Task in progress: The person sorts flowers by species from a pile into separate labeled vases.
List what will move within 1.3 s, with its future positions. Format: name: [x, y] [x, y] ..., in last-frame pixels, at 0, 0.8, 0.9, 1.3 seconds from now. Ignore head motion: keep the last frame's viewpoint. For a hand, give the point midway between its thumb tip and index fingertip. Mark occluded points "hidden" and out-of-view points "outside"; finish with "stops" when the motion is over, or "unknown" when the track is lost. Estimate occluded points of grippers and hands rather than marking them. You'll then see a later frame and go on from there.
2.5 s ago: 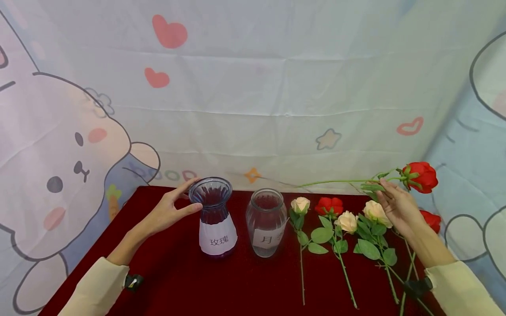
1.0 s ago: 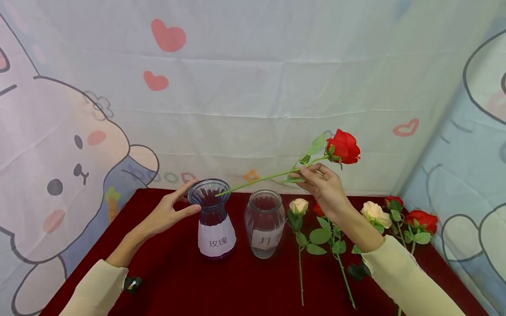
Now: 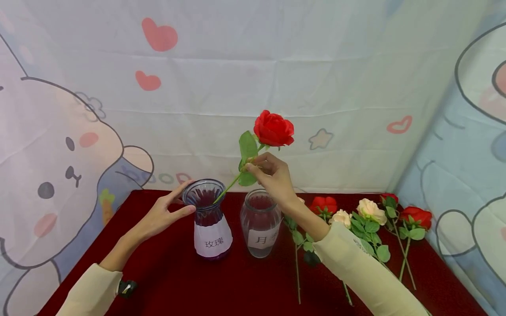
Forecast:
red rose: [274, 130] [210, 155] [199, 155] [194, 157]
right hand: [248, 166] [214, 186] stops

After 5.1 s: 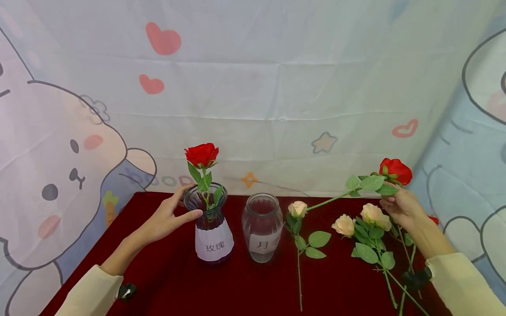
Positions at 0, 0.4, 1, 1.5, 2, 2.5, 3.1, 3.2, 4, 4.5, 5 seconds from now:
red rose: [369, 176] [387, 169] [361, 161] [334, 153] [299, 151] [249, 159] [215, 179] [219, 179] [226, 178] stops

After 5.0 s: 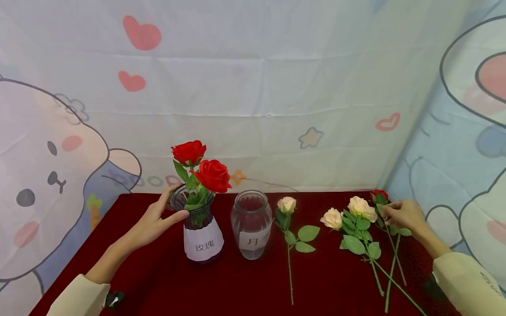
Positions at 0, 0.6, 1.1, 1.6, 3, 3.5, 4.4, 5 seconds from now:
dark red rose: [379, 197] [379, 197] [378, 191] [387, 173] [363, 143] [328, 134] [259, 136] [207, 158]
right hand: [371, 206] [375, 225] [371, 216] [369, 197] [310, 168] [271, 169] [223, 181] [204, 199]

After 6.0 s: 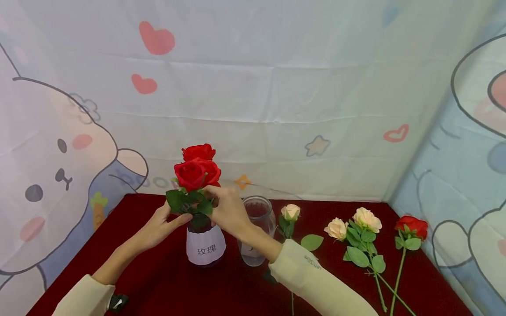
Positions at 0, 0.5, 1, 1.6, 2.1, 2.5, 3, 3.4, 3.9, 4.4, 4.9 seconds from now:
dark red rose: [191, 175] [205, 180] stops
red rose: [411, 227] [411, 227] [411, 227] [411, 227] [411, 227] [410, 227] [409, 209] [405, 191] [429, 177] [409, 175] [408, 178]
right hand: [199, 200] [219, 206] [313, 192] [390, 232] [394, 246] [390, 246] [396, 230] [396, 216] [402, 203] [386, 195] [358, 186]

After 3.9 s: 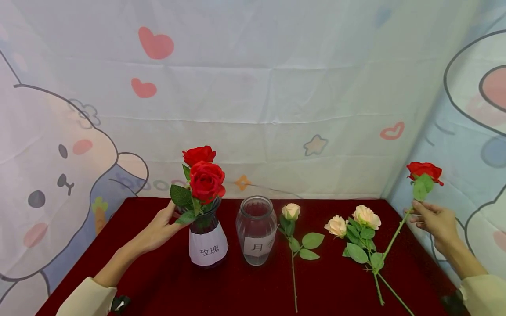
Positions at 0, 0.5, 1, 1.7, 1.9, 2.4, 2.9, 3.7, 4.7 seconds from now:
red rose: [425, 173] [405, 171] [404, 174] [368, 147] [360, 143] [354, 140] [329, 132] [278, 134] [251, 117]
right hand: [400, 200] [384, 192] [356, 184] [313, 169] [305, 166] [297, 163] [279, 165] [244, 171] [231, 158]

